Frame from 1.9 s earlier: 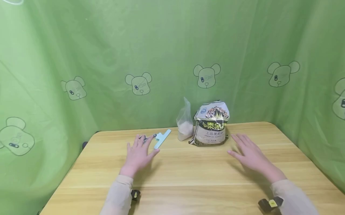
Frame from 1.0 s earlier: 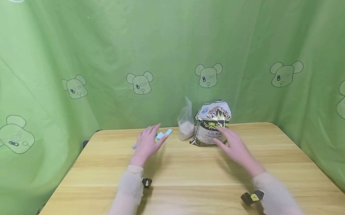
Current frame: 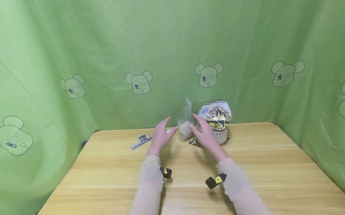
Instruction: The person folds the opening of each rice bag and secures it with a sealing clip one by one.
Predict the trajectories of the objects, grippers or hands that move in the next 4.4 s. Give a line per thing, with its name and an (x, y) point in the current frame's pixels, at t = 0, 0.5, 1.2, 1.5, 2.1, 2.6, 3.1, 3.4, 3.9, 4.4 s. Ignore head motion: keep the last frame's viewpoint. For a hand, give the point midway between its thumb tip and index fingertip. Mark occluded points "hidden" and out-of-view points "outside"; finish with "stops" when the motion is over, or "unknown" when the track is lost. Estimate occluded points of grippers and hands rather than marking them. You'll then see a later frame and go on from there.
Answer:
small clear plastic bag of rice: (185, 124) (185, 124) (186, 124) (186, 124) (186, 125) (184, 126) (183, 127) (182, 127) stops

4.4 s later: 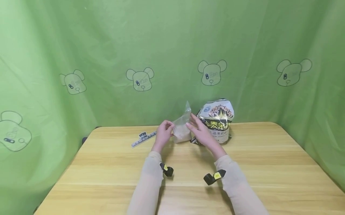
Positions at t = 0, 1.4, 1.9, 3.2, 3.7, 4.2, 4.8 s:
small clear plastic bag of rice: (182, 127) (175, 132) (172, 138) (172, 152) stops
left hand: (182, 125) (176, 128) (172, 134) (171, 146) stops
right hand: (198, 118) (193, 123) (190, 129) (190, 144) (190, 145) (192, 143) (186, 128)

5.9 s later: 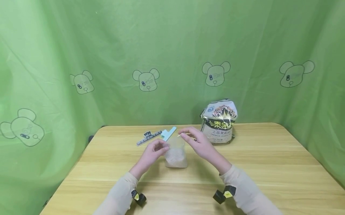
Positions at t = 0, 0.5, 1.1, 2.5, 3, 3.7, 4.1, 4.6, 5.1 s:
left hand: (177, 146) (177, 146) (177, 146) (185, 141) (189, 139) (189, 140) (187, 142) (184, 144) (180, 145)
right hand: (188, 133) (188, 139) (190, 139) (193, 139) stops

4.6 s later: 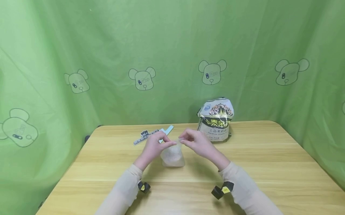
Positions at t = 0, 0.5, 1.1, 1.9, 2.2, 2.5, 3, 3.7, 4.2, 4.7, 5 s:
left hand: (181, 143) (177, 144) (174, 145) (173, 145) (172, 143) (167, 136) (162, 127) (169, 122) (172, 125) (172, 130) (172, 132)

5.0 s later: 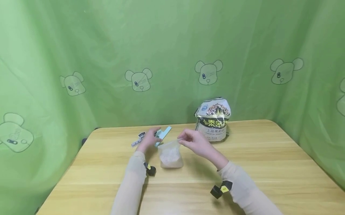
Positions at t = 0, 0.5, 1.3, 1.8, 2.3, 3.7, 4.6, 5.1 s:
light teal sealing clip: (163, 135) (163, 135) (163, 136) (163, 136) (161, 135) (156, 131) (154, 124) (152, 128)
left hand: (170, 133) (168, 136) (168, 134) (170, 133) (169, 133) (161, 125) (160, 118) (157, 123)

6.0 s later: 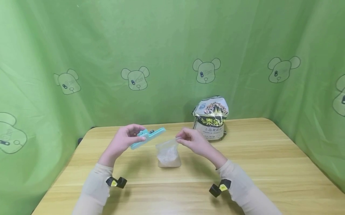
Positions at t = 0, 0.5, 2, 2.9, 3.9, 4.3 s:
light teal sealing clip: (147, 137) (150, 141) (158, 144) stops
left hand: (154, 134) (157, 139) (164, 144) stops

